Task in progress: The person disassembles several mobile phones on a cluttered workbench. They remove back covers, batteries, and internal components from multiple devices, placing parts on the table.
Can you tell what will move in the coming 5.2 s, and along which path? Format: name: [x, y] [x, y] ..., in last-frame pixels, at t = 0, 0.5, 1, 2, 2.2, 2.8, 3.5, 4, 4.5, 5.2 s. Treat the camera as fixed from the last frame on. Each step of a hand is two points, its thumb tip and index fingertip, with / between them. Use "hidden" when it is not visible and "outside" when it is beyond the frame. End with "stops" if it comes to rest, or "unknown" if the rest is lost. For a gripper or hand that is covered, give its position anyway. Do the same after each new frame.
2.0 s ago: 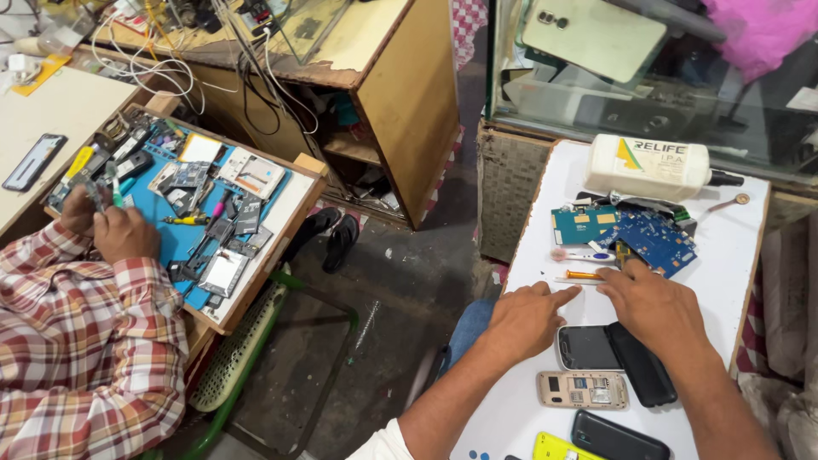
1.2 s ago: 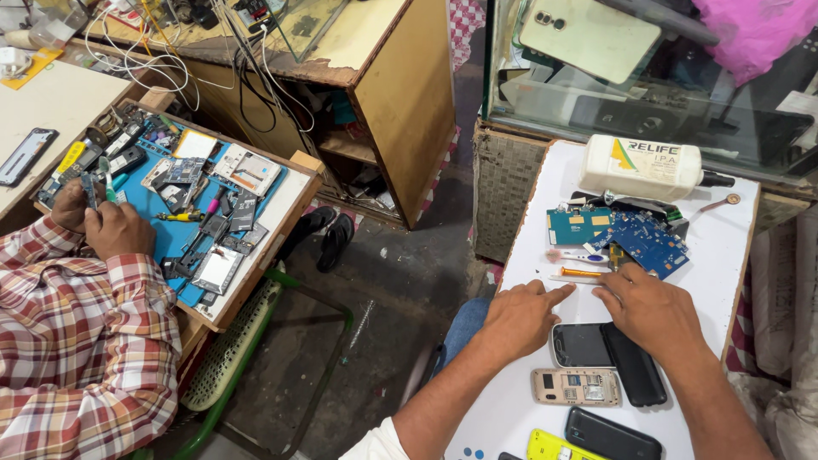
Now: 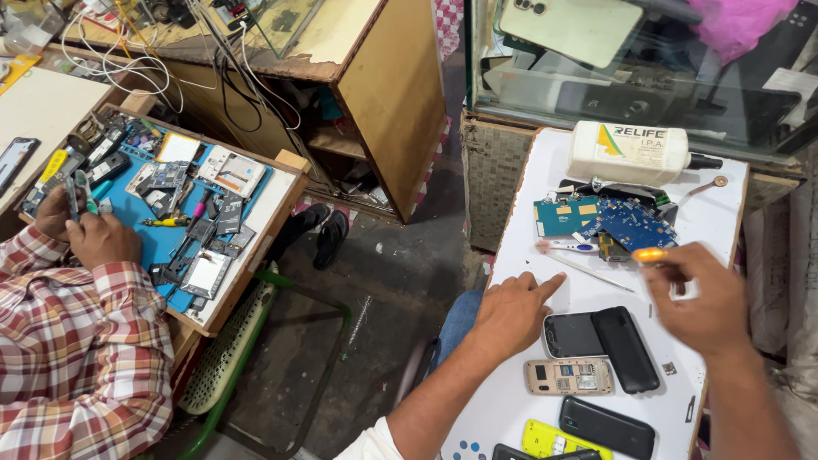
orange screwdriver: [649, 256] [773, 184] [714, 146] [721, 152] stops
black phone back cover: [625, 349] [625, 349] [625, 349] [625, 349] [625, 349] [625, 349] [625, 349] [625, 349] [626, 356] [643, 346]
left hand: [547, 313]/[563, 277] [549, 318]/[565, 280] [547, 313]/[561, 277] [549, 314]/[564, 278] [548, 315]/[563, 277] [548, 316]/[562, 279] [547, 314]/[563, 276] [542, 316]/[560, 289] [571, 341]/[571, 317] [586, 382]/[584, 313]
right hand: [648, 269]/[656, 257] [774, 188]/[771, 186] [697, 159]/[698, 155] [712, 162]/[714, 159] [706, 163]/[708, 158] [699, 170]/[706, 159] [781, 189]/[786, 181] [730, 335]/[736, 326] [636, 370]/[641, 352] [657, 349]/[660, 332]

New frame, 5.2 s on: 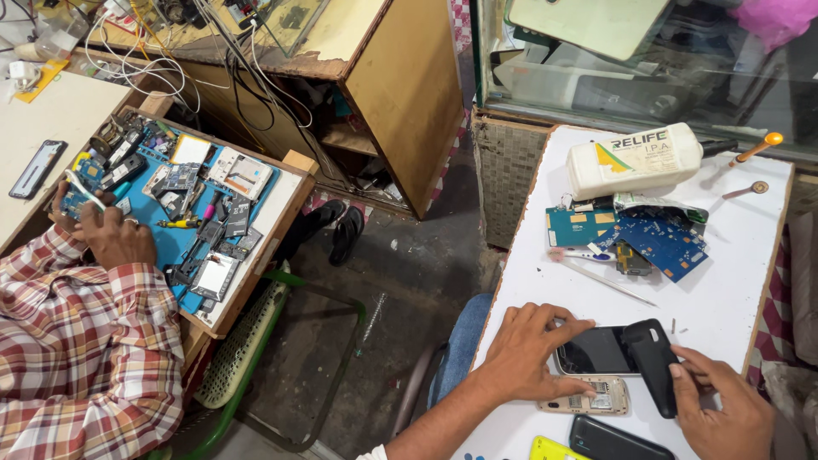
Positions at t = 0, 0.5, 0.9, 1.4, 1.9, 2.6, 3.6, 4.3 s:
black phone back cover: [656, 365] [667, 366] [660, 368] [657, 324] [653, 347] [710, 330] [699, 270] [688, 279]
Samsung touchscreen phone: [601, 350] [605, 352] [603, 353] [603, 337] [600, 340] [600, 340] [600, 340] [610, 332]
beige backless phone: [587, 396] [587, 396] [587, 396] [587, 396] [587, 396] [587, 396] [587, 396] [586, 365]
dark teal-edged phone: [620, 441] [620, 441] [620, 441] [620, 441] [620, 441] [620, 441] [620, 441] [610, 418]
metal tweezers: [610, 284] [610, 284] [610, 284] [610, 284] [610, 284] [602, 287] [598, 290] [574, 250]
left hand: [592, 402]/[591, 328] [584, 390]/[590, 330] [589, 388]/[595, 328] [583, 373]/[593, 317] [581, 324]/[589, 293] [590, 287]/[589, 280] [585, 285]/[587, 273] [574, 367]/[593, 331]
right hand: [674, 367]/[678, 348] [688, 368]/[696, 355] [687, 373]/[694, 358] [674, 350]/[685, 335] [676, 356]/[676, 342] [719, 353]/[719, 344] [689, 309]/[694, 280] [636, 418]/[648, 403]

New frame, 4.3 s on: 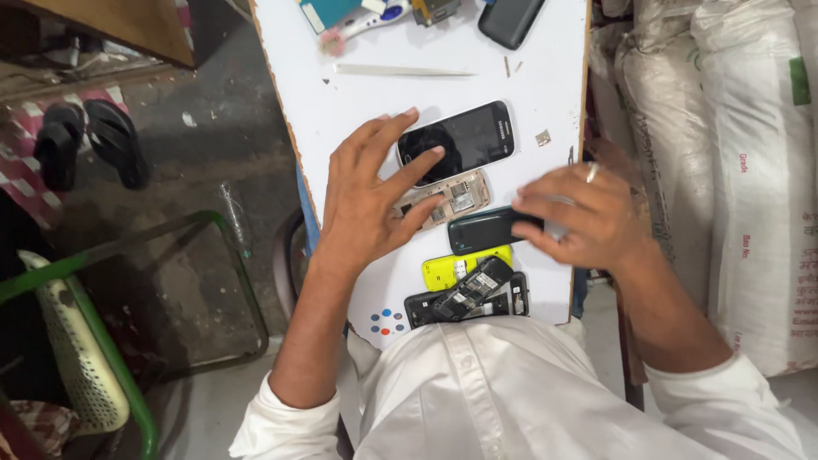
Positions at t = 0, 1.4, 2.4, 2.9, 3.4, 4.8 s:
Samsung touchscreen phone: [456, 143] [429, 80] stops
beige backless phone: [446, 199] [420, 151] stops
dark teal-edged phone: [496, 229] [444, 192] [438, 191] [448, 189] stops
black backless feature phone: [473, 289] [494, 277] [500, 160] [509, 155] stops
yellow and black keypad phone: [463, 267] [463, 267] [463, 267] [463, 264] [489, 266] [572, 120]
black smartphone chassis: [468, 303] [468, 303] [468, 303] [468, 303] [477, 292] [462, 238]
left hand: [438, 206]/[436, 155] [430, 222]/[428, 204] [416, 218]/[421, 189] [424, 239]/[432, 218] [444, 312]/[444, 269] [458, 265]/[460, 247]
right hand: [517, 219]/[522, 199] [518, 282]/[518, 264] [490, 216]/[519, 183] [486, 275]/[497, 232] [513, 268]/[522, 241] [594, 160]/[627, 146]

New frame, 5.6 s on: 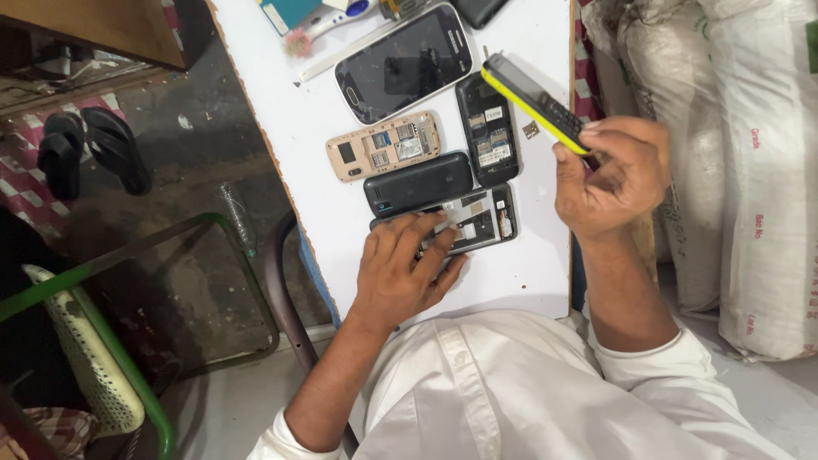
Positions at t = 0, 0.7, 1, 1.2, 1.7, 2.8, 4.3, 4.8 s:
Samsung touchscreen phone: [404, 63] [392, 76] [365, 97] stops
yellow and black keypad phone: [537, 105] [470, 123] [479, 123] [499, 103] [484, 82] [488, 85] [449, 127] [437, 132]
black smartphone chassis: [447, 224] [452, 241] stops
left hand: [462, 257]/[450, 231] [399, 176]/[374, 113] [375, 175]/[345, 131] [391, 206]/[337, 132] [436, 213]/[393, 140] [448, 193]/[371, 122] [451, 164]/[446, 118] [440, 162]/[433, 119]
right hand: [560, 140]/[590, 134] [500, 149]/[528, 136] [511, 148]/[538, 130] [531, 135]/[557, 118] [522, 122]/[541, 102] [538, 129]/[542, 113] [490, 183]/[475, 156] [487, 190]/[482, 157]

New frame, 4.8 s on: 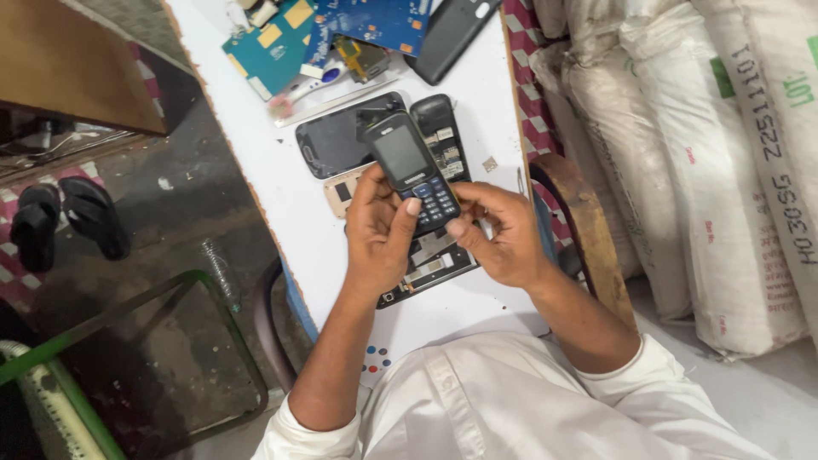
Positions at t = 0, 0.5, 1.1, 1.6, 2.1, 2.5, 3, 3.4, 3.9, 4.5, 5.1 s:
yellow and black keypad phone: [412, 172] [409, 164] [416, 173] [421, 173] [418, 176] [406, 165] [422, 175] [421, 179] [430, 171] [434, 175] [427, 194]
left hand: [416, 198]/[407, 161] [413, 198]/[400, 151] [418, 204]/[404, 154] [423, 206]/[405, 154] [439, 210]/[389, 146] [429, 196]/[370, 129] [447, 214]/[374, 136] [452, 227]/[383, 145] [454, 225]/[395, 150] [454, 225]/[398, 150] [462, 231]/[393, 159]
right hand: [461, 219]/[454, 191] [536, 170]/[535, 154] [501, 133]/[498, 104] [477, 185]/[483, 149] [438, 235]/[439, 176] [448, 209]/[425, 157] [464, 215]/[433, 157] [465, 222]/[440, 168] [469, 210]/[449, 157] [470, 207]/[453, 152] [482, 205]/[463, 121]

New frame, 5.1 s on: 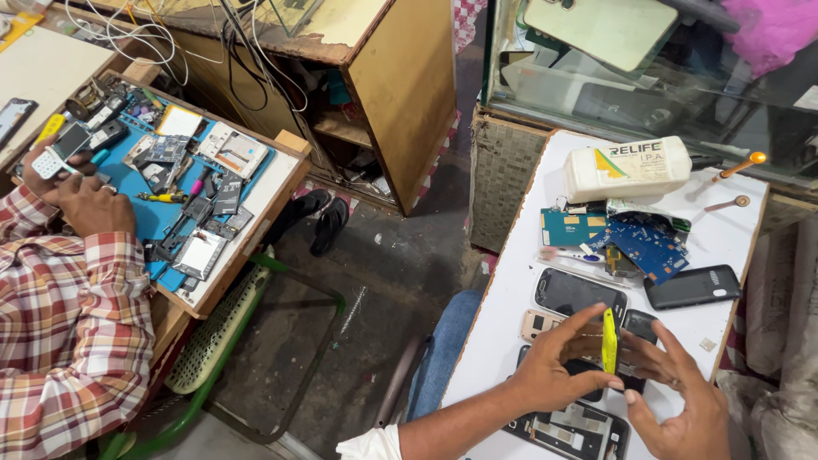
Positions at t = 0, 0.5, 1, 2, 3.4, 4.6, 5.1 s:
yellow and black keypad phone: [610, 345] [647, 367] [620, 349] [608, 343] [614, 351] [599, 335] [604, 340]
left hand: [616, 388]/[603, 308] [622, 377]/[637, 338] [631, 374]/[597, 294] [621, 368]/[611, 289] [619, 396]/[617, 305] [604, 381]/[601, 294] [603, 385]/[608, 301]
right hand: [633, 388]/[660, 325] [660, 395]/[675, 367] [630, 389]/[644, 364] [623, 387]/[627, 353] [627, 373]/[637, 352] [612, 346]/[619, 320] [620, 343]/[618, 316]

